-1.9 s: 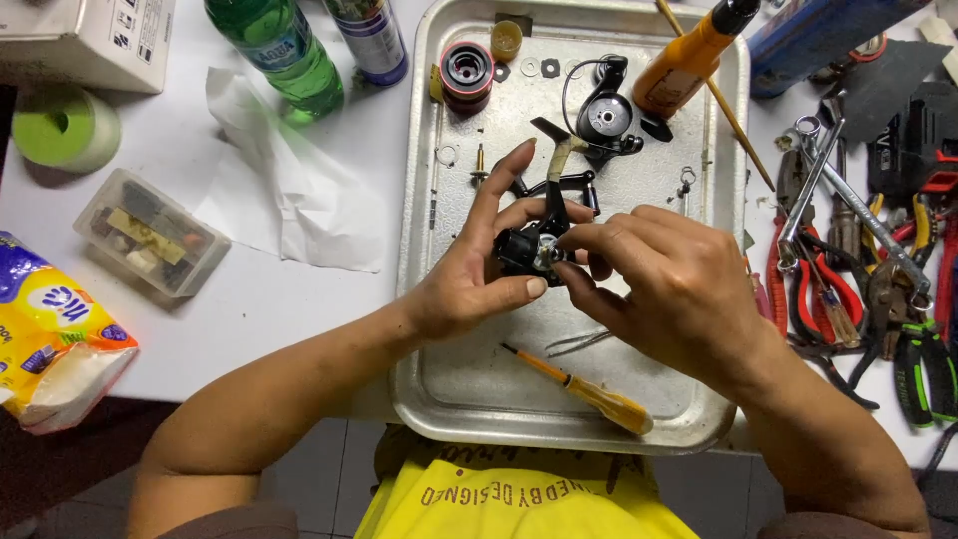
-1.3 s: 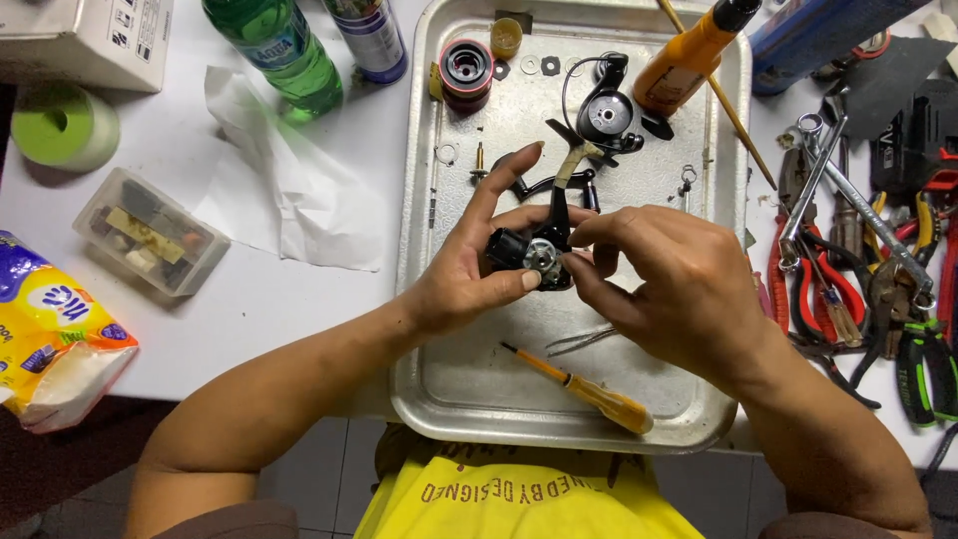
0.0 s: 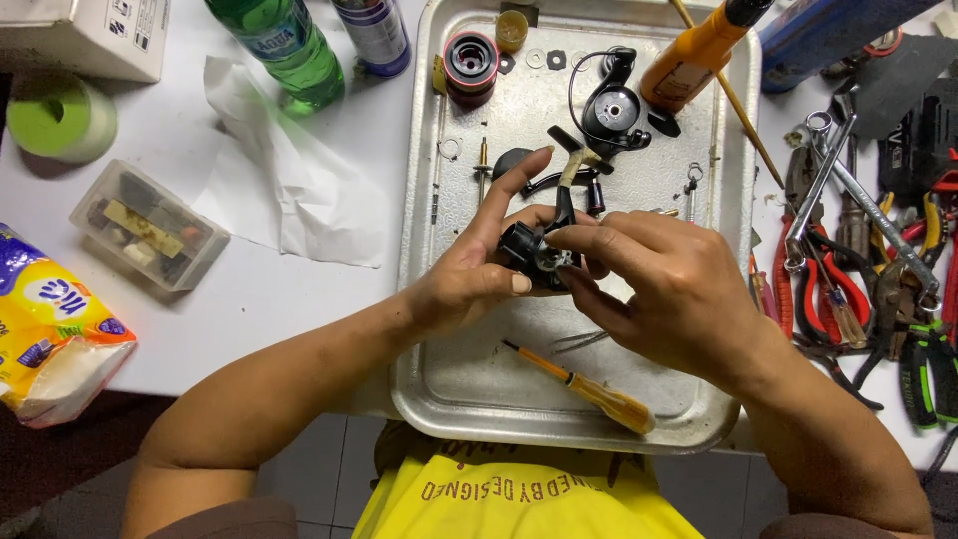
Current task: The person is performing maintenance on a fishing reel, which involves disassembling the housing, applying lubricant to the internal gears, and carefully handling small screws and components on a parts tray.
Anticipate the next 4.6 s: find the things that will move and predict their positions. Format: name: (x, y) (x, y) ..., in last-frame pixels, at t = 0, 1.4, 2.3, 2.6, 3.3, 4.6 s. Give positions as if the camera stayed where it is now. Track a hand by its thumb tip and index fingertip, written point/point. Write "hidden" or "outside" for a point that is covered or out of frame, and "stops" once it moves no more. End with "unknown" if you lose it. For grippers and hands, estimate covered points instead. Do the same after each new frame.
orange oil bottle with black nozzle: (695, 57) (695, 57) (695, 57) (695, 57) (695, 57) (681, 180)
left hand: (526, 282)/(548, 151) (523, 269)/(526, 134) (521, 266)/(529, 137) (520, 264)/(528, 133) (517, 257)/(523, 131) (525, 263)/(526, 131)
right hand: (564, 266)/(555, 237) (599, 268)/(582, 241) (615, 277)/(580, 229) (612, 275)/(571, 226) (614, 263)/(586, 213) (684, 204)/(679, 143)

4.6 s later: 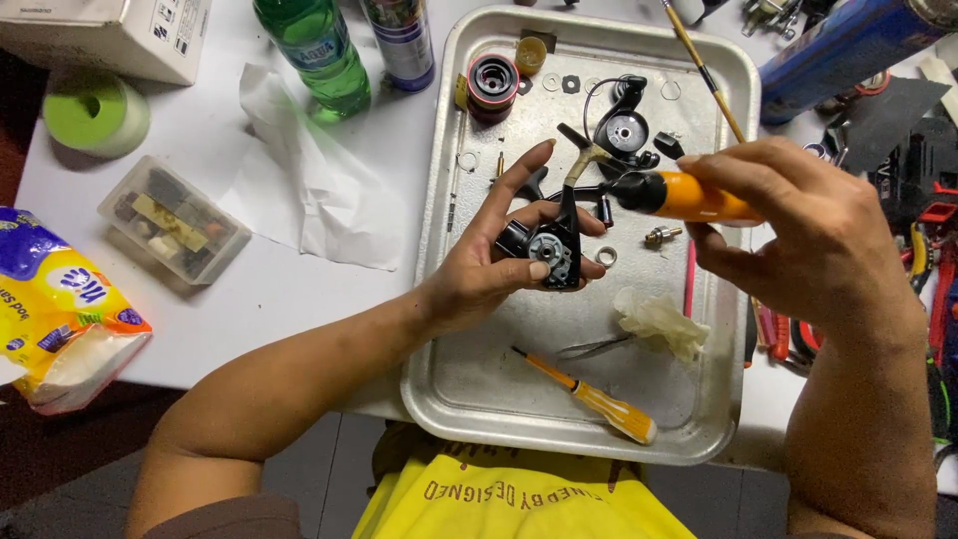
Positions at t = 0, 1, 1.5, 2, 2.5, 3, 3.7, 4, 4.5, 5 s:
orange oil bottle with black nozzle: (692, 196) (662, 222) (663, 222) (662, 225) (662, 226) (663, 225) (666, 227) (667, 227) (676, 226) (687, 212)
right hand: (691, 220)/(689, 164) (689, 252)/(658, 198) (688, 255)/(660, 199) (689, 248)/(660, 202) (689, 251)/(660, 201) (690, 256)/(662, 201) (699, 254)/(666, 202) (697, 254)/(665, 202) (703, 241)/(674, 196) (714, 232)/(691, 177)

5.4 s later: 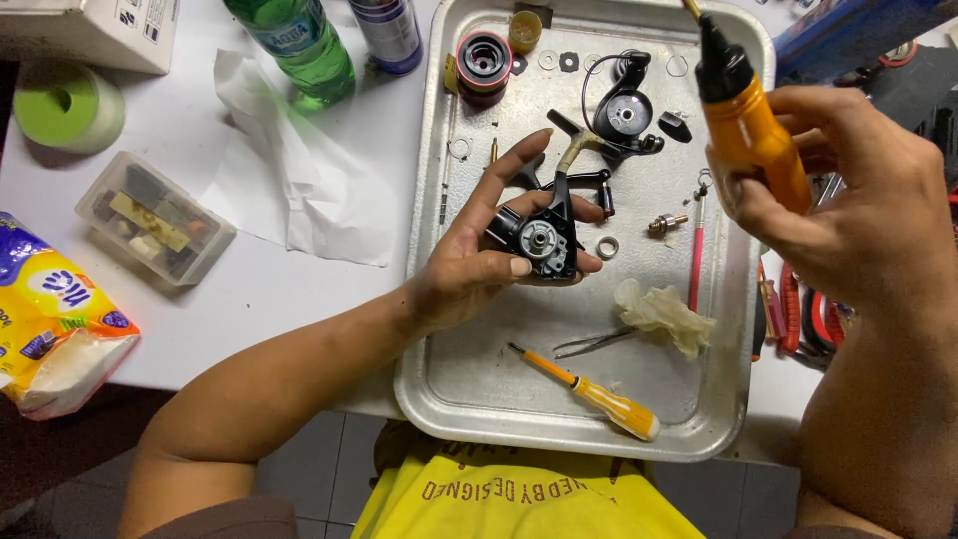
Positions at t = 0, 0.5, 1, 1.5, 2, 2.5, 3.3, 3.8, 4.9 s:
orange oil bottle with black nozzle: (747, 127) (772, 109) (771, 110) (791, 55) (730, 54) (726, 64) stops
right hand: (741, 181)/(766, 103) (750, 147)/(798, 76) (753, 146)/(797, 80) (762, 74)/(828, 32) (710, 75)/(753, 36) (667, 200)/(732, 140) (546, 292)/(569, 239) stops

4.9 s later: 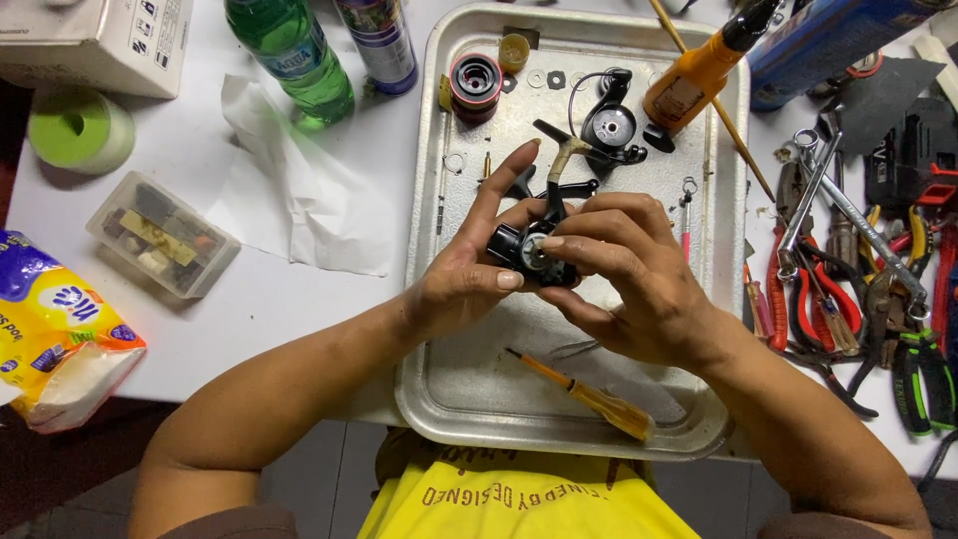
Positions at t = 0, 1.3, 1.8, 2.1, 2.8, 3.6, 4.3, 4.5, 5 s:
right hand: (538, 290)/(557, 243) (536, 290)/(544, 253) (539, 288)/(540, 255) (538, 290)/(542, 257) (540, 291)/(544, 255) (538, 288)/(541, 256) (545, 290)/(560, 245) (553, 281)/(574, 243) (560, 265)/(568, 248)

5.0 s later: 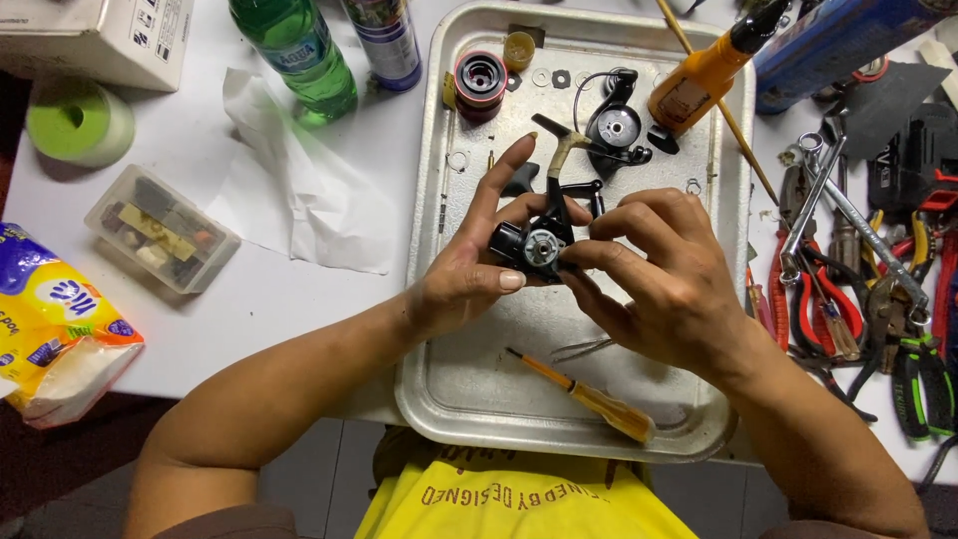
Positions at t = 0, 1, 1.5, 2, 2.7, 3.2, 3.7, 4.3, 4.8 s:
black fishing reel body: (539, 240) (544, 243) (545, 244) (544, 239) (543, 244) (540, 284) (534, 292) (529, 271) (529, 287)
small crumpled stained tissue: hidden hidden hidden (637, 318) (637, 318) (704, 254) (538, 252) (665, 314) (634, 330)
left hand: (517, 281)/(530, 140) (528, 288)/(531, 144) (529, 287)/(534, 145) (520, 273)/(531, 141) (513, 245)/(539, 139) (531, 245)/(580, 202) (533, 237)/(559, 229) (512, 210)/(551, 208) (508, 220)/(560, 204)
right hand: (563, 266)/(572, 249) (561, 267)/(574, 262) (561, 265)/(576, 270) (602, 243)/(640, 224) (646, 319)/(669, 258) (732, 271)/(747, 253) (556, 250)/(541, 209) (672, 312)/(672, 292) (635, 232)/(623, 218)

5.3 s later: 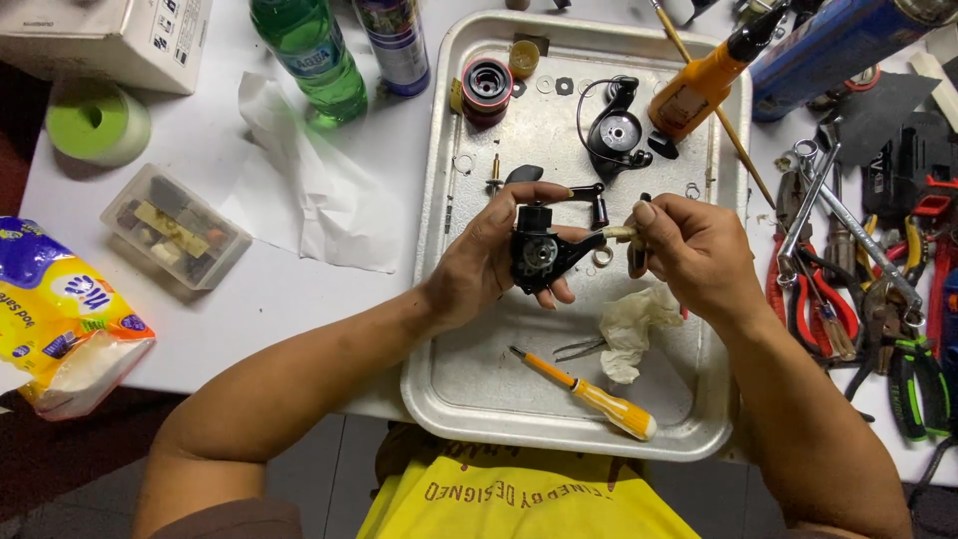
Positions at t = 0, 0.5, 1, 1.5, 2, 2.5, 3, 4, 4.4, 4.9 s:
black fishing reel body: (545, 252) (556, 241) (554, 243) (554, 241) (553, 247) (547, 234) (533, 224) (531, 237) (541, 243) (551, 239)
left hand: (505, 208)/(561, 190) (530, 275)/(572, 179) (529, 270)/(570, 184) (530, 269)/(570, 182) (541, 232)/(567, 191) (539, 227)/(545, 203) (516, 212)/(527, 189) (522, 219)/(532, 196) (521, 222)/(544, 201) (539, 228)/(573, 179)
right hand: (636, 204)/(631, 248) (656, 191)/(642, 231) (654, 196)/(642, 231) (659, 194)/(644, 231) (655, 206)/(649, 238) (673, 232)/(661, 226) (690, 239)/(691, 216) (689, 236)/(698, 218) (699, 229)/(709, 198) (562, 253)/(582, 242)

